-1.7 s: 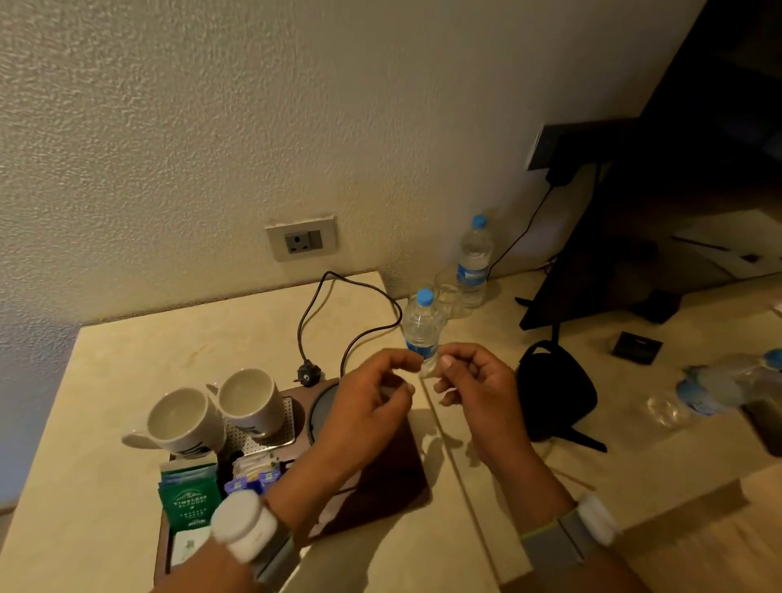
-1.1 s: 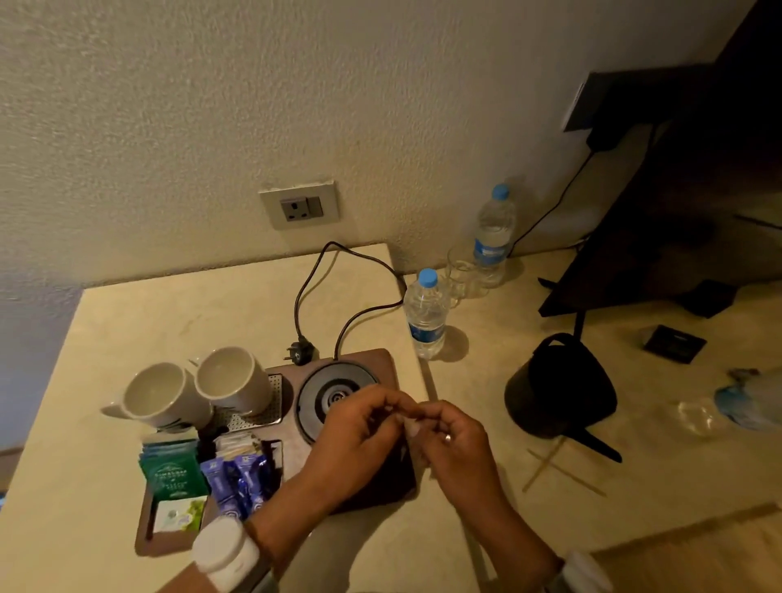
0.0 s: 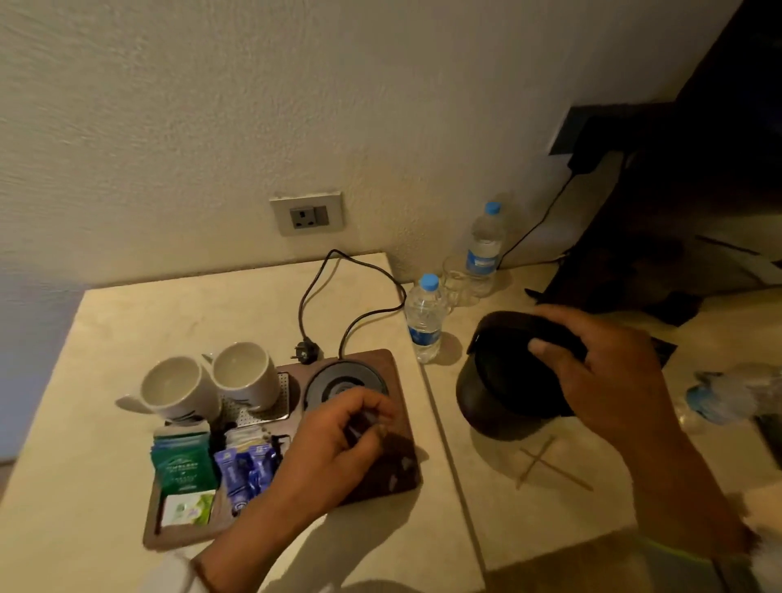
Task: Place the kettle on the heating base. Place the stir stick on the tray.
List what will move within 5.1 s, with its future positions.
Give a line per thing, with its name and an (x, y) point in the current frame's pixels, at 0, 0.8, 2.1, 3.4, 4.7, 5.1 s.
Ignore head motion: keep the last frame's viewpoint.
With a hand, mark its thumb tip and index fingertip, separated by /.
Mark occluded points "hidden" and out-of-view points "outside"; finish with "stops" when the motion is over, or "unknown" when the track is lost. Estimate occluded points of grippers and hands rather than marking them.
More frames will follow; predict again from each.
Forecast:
black electric kettle: (513, 377) (329, 381) (339, 380) (343, 386) (347, 378) (347, 378)
round black kettle lid: (520, 355) (324, 370) (341, 337) (338, 373) (341, 363) (341, 363)
wooden stir sticks: (544, 465) (544, 465) (544, 465) (544, 465) (568, 449) (533, 437)
left hand: (382, 426)/(396, 408) (321, 422)/(265, 345) (264, 361)/(291, 329) (290, 359)/(282, 327) (542, 472)/(542, 485) (529, 480)/(529, 500)
right hand: (534, 337)/(528, 307) (329, 330)/(311, 303) (358, 327)/(337, 310) (348, 432)/(345, 393) (575, 485)/(564, 491) (542, 457)/(519, 460)

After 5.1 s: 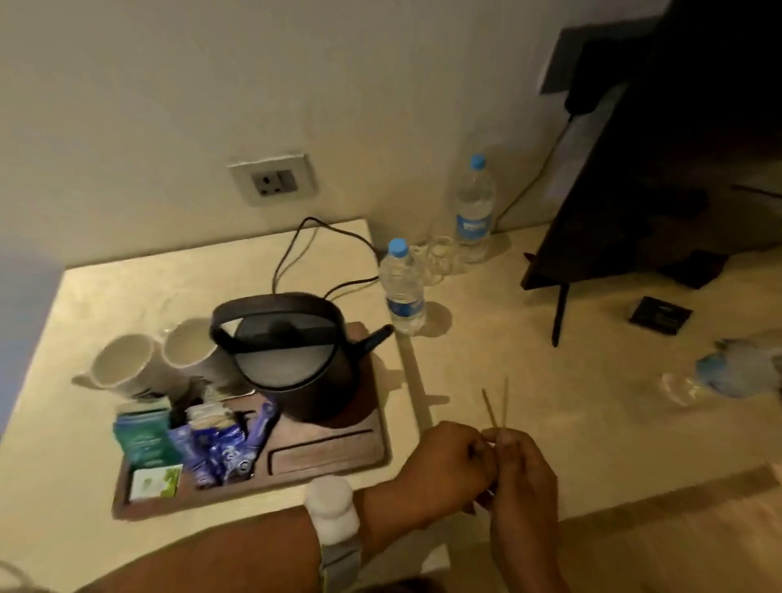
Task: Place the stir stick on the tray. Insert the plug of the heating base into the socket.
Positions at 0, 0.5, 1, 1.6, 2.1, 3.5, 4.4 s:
wooden stir sticks: (497, 413) (278, 475) (267, 475) hidden hidden (291, 453) (291, 453)
purple stick sachet: (258, 432) (258, 432) (258, 432) (241, 444) (222, 450) stops
left hand: (494, 458)/(493, 479) (249, 506)/(239, 515) (227, 510)/(223, 515) (216, 515)/(225, 475) (219, 522)/(225, 477) (180, 501)/(177, 474) (158, 531)/(117, 506)
right hand: (508, 434)/(484, 437) (319, 468)/(306, 453) (311, 465)/(304, 450) (257, 439)/(233, 403) (218, 464)/(216, 441) (219, 439)/(210, 380) (307, 483)/(347, 396)

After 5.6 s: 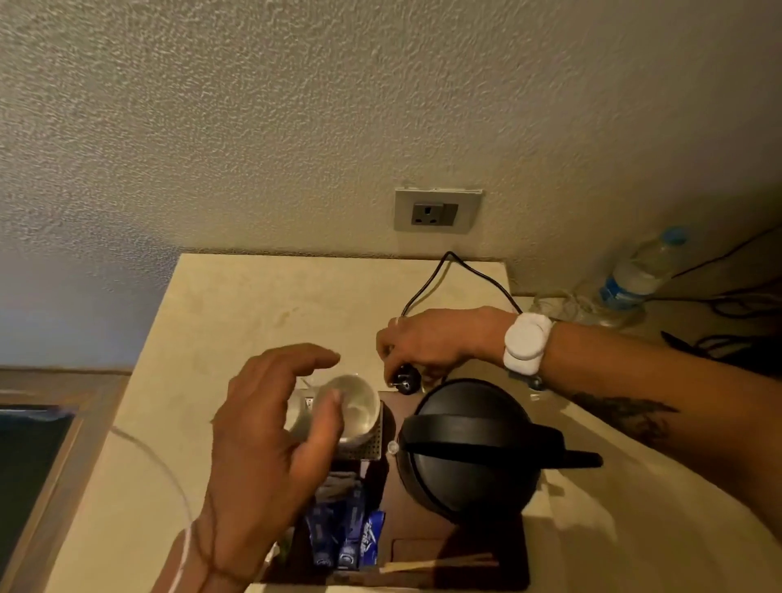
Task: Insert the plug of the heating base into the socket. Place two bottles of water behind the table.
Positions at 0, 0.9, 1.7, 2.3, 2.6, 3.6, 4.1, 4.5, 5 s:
brown serving tray: (391, 507) (391, 507) (391, 507) (391, 507) (391, 507) (385, 481) (394, 384) (397, 361) (390, 358)
black power plug with cord: (406, 379) (425, 243) (422, 233) (426, 225) stops
left hand: (330, 393)/(327, 359) (348, 310)/(354, 297) (360, 316)/(367, 303) (356, 317)/(365, 307) (294, 341)/(305, 326) (280, 589)/(238, 553) (297, 459)/(268, 434) (303, 425)/(277, 404) (307, 423)/(289, 408)
right hand: (420, 377)/(384, 374) (405, 260)/(411, 269) (410, 257)/(428, 253) (414, 251)/(434, 254) (430, 217)/(462, 227) (476, 572)/(519, 489) (472, 464)/(498, 398) (471, 434)/(500, 374) (481, 433)/(498, 377)

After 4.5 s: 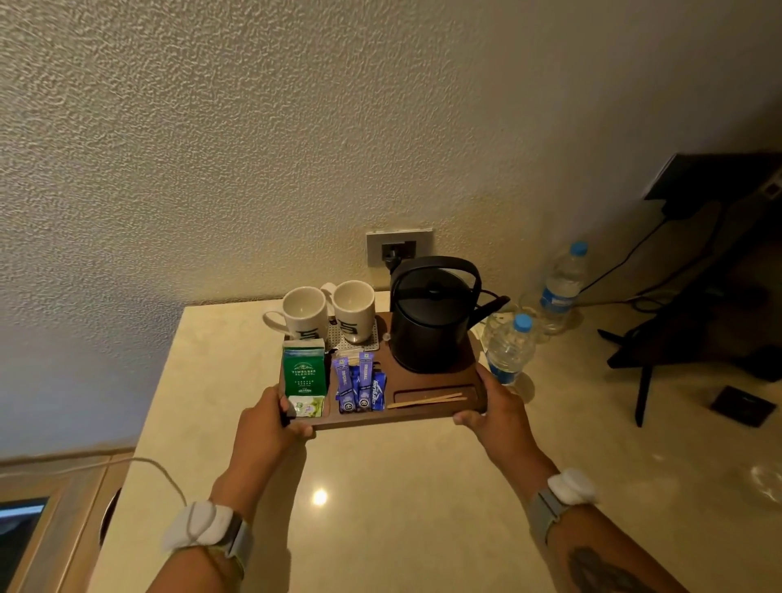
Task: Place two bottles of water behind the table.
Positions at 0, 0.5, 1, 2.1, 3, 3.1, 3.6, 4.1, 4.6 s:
brown serving tray: (382, 374) (376, 373) (366, 392) stops
water bottle with blue cap: (511, 351) (511, 351) (511, 351) (570, 305) (120, 338) (130, 331) (163, 312) (155, 318) (142, 323)
water bottle with blue cap: (562, 289) (562, 289) (562, 289) (621, 249) (201, 294) (197, 288) (212, 288) (203, 288) (193, 288)
left hand: (308, 434)/(285, 415) (312, 431)/(295, 418) (528, 404)/(517, 350) (587, 264)/(578, 246) (98, 271)/(79, 248) (105, 265)/(88, 248) (151, 261)/(146, 252) (154, 261)/(135, 248) (126, 264)/(108, 253)
right hand: (452, 421)/(467, 367) (459, 418)/(465, 368) (559, 362)/(561, 347) (620, 206)/(642, 195) (154, 226)/(186, 208) (144, 226)/(178, 209) (174, 245)/(196, 238) (150, 243)/(175, 231) (117, 213)/(171, 216)

